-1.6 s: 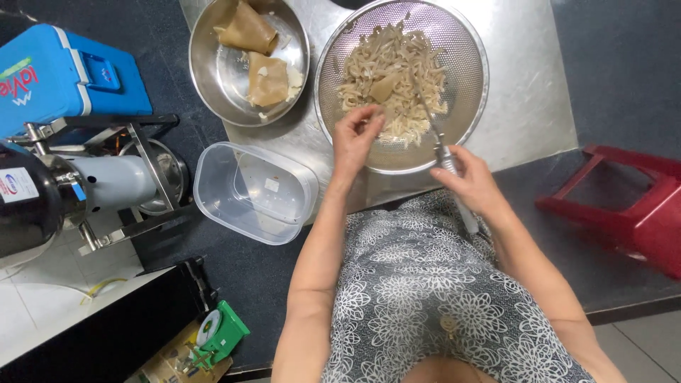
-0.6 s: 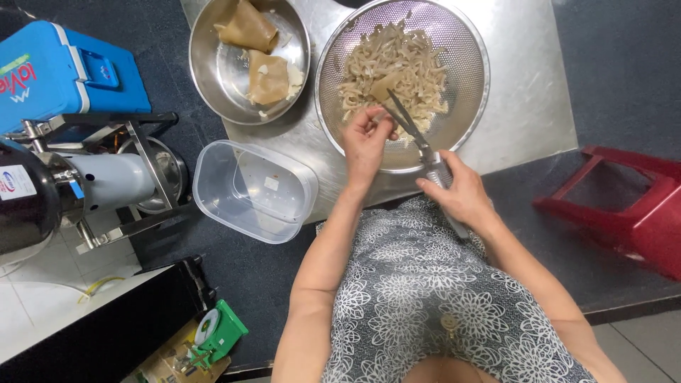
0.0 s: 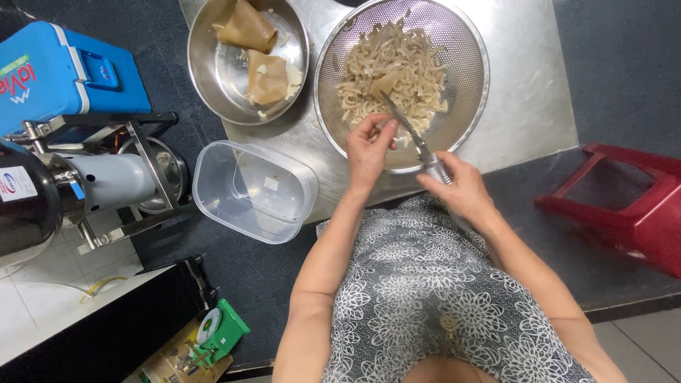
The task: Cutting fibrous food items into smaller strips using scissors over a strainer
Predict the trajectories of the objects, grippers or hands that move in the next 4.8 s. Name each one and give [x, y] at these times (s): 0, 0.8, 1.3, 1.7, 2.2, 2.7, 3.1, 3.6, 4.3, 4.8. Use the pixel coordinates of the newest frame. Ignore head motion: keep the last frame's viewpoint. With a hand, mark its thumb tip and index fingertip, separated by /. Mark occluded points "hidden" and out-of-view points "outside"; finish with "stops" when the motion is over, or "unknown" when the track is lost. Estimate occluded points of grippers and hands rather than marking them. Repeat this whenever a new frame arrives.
left hand: [394, 123]/[393, 115] [396, 121]/[392, 111] [392, 120]/[390, 112] [385, 117]/[382, 105] [396, 123]/[394, 112] [393, 122]/[393, 111] [388, 119]/[388, 108] [395, 128]/[399, 122] [387, 119]/[384, 106] [401, 126]/[384, 96]
right hand: [412, 184]/[423, 160] [410, 189]/[423, 160] [413, 186]/[424, 162] [419, 181]/[432, 157] [416, 188]/[431, 157] [416, 186]/[430, 158] [418, 186]/[433, 156] [419, 185]/[434, 153] [426, 185]/[439, 156] [418, 186]/[434, 153]

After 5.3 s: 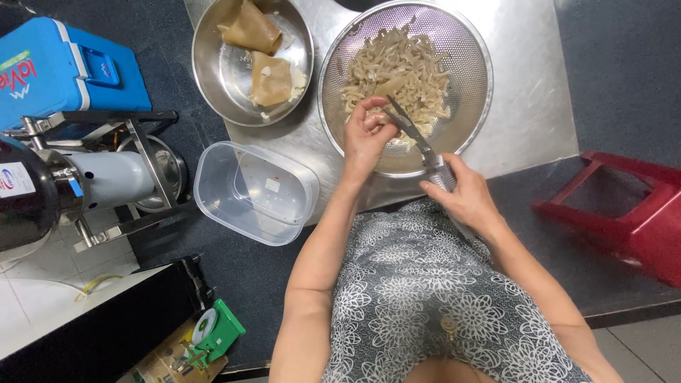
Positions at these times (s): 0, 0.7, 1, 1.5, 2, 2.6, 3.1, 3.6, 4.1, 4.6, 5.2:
metal scissors with grey handles: [430, 159] [451, 157] [444, 157] [444, 156] [435, 157] stops
small tan piece of fibrous food: [384, 118] [383, 116] [387, 115] [388, 110] [406, 125] [399, 125] [392, 124] [395, 123] [395, 123] [391, 120] [396, 119]
left hand: [401, 127]/[386, 100] [396, 120]/[385, 103] [396, 123]/[394, 108] [394, 117]/[387, 107] [415, 132]/[408, 124] [402, 131]/[401, 129] [397, 127]/[394, 124] [398, 125]/[400, 127] [398, 127]/[398, 125] [391, 121]/[394, 121] [399, 123]/[398, 122]
right hand: [416, 191]/[431, 163] [434, 185]/[449, 160] [431, 188]/[448, 157] [429, 187]/[448, 154] [423, 182]/[431, 154] [420, 187]/[431, 158] [421, 181]/[431, 157] [417, 186]/[429, 160] [419, 185]/[428, 161] [418, 191]/[430, 163] [422, 181]/[429, 161]

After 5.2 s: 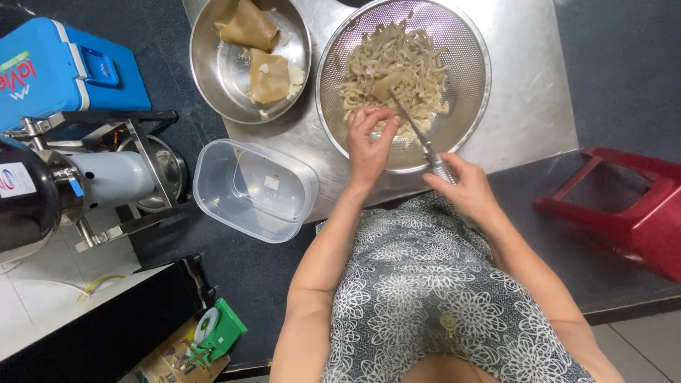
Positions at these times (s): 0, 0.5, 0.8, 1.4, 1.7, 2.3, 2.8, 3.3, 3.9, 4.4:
metal scissors with grey handles: [432, 156] [431, 155] [435, 156] [431, 153] [434, 154] [428, 156] [431, 154] [432, 153] [499, 137] [508, 118]
left hand: [397, 119]/[397, 118] [397, 117]/[398, 116] [396, 118]/[397, 117] [397, 120]/[399, 119] [393, 119]/[397, 117] [389, 114]/[389, 110] [390, 114]/[392, 119] [394, 114]/[395, 116] [347, 128]/[334, 91] [363, 116]/[367, 97]
right hand: [421, 178]/[428, 157] [416, 185]/[428, 158] [423, 180]/[430, 157] [418, 185]/[430, 157] [421, 181]/[431, 158] [413, 188]/[428, 158] [419, 183]/[433, 157] [420, 180]/[436, 156] [470, 157]/[498, 133] [483, 135]/[525, 115]

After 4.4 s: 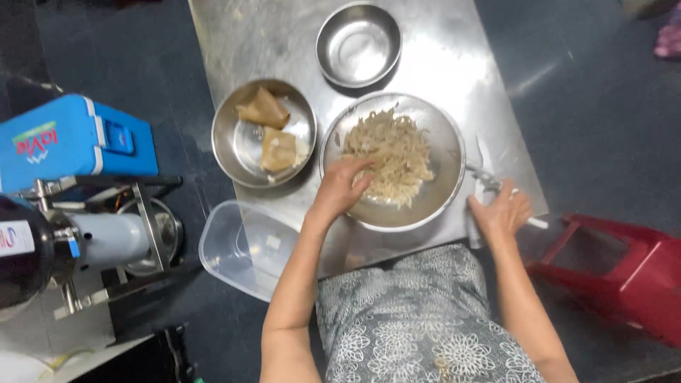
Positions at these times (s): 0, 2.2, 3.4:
round metal mesh strainer: [393, 162] [393, 162] [412, 192]
left hand: [367, 175]/[371, 160] [193, 301]/[186, 297] [384, 237]/[385, 228]
right hand: [470, 196]/[504, 182] [580, 250]/[581, 242] [477, 188]/[490, 165]

